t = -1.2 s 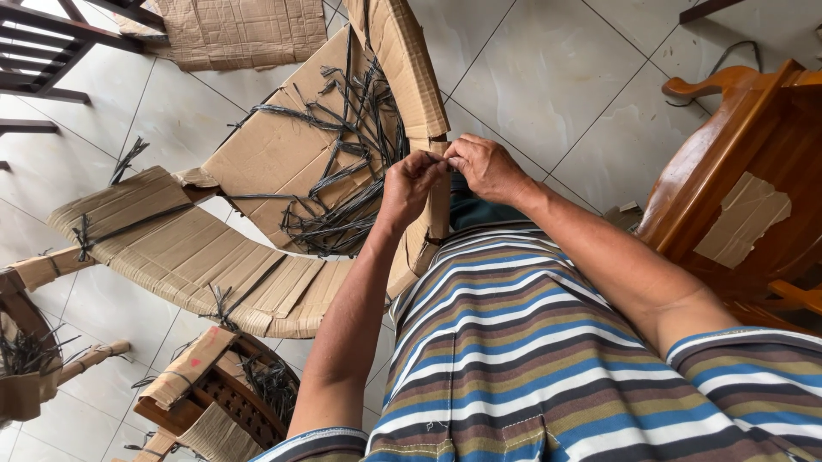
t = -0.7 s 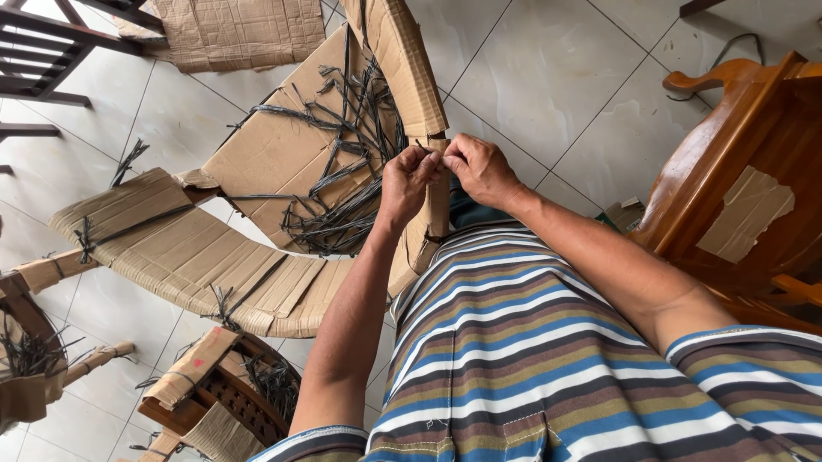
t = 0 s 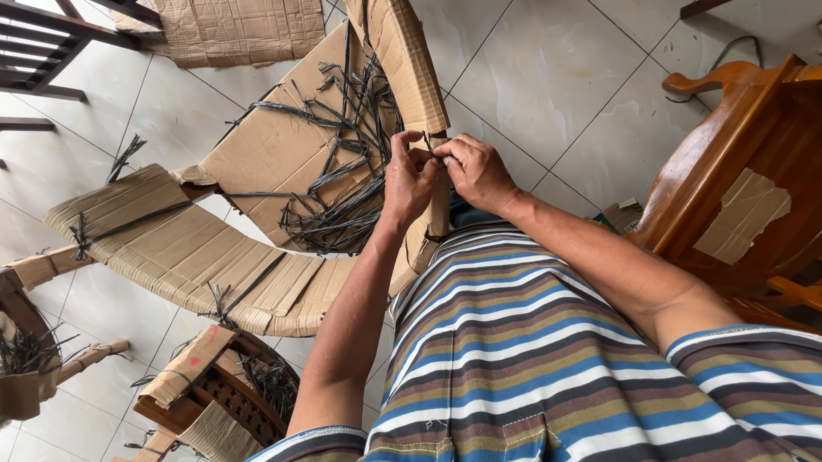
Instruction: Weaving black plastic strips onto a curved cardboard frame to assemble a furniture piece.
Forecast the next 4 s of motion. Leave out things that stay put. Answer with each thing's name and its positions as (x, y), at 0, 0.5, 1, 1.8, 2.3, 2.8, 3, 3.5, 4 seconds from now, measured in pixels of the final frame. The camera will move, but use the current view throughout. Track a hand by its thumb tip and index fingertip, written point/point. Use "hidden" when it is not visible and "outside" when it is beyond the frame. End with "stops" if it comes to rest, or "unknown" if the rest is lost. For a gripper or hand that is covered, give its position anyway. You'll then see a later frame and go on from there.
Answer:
cardboard-wrapped curved chair: (306, 178) (306, 178) (304, 175) (303, 177) (304, 179) (303, 178) (299, 179) (293, 188) (284, 195)
black plastic tie strip: (433, 151) (433, 151) (433, 152) (437, 159) (440, 162) (445, 163) (445, 164) (436, 161) (436, 161)
left hand: (432, 163)/(420, 138) (433, 170)/(421, 136) (436, 166)/(424, 136) (437, 172)/(438, 162) (440, 171)/(436, 169) (430, 173)/(428, 174) (427, 175)/(426, 175) (379, 253)/(372, 254) (374, 264)/(374, 270)
right hand: (446, 156)/(436, 154) (440, 154)/(436, 152) (440, 161)/(436, 158) (443, 160)/(442, 163) (444, 160)/(444, 161) (455, 147)/(459, 153) (454, 149)/(459, 154) (550, 177)/(549, 184) (498, 192)/(501, 192)

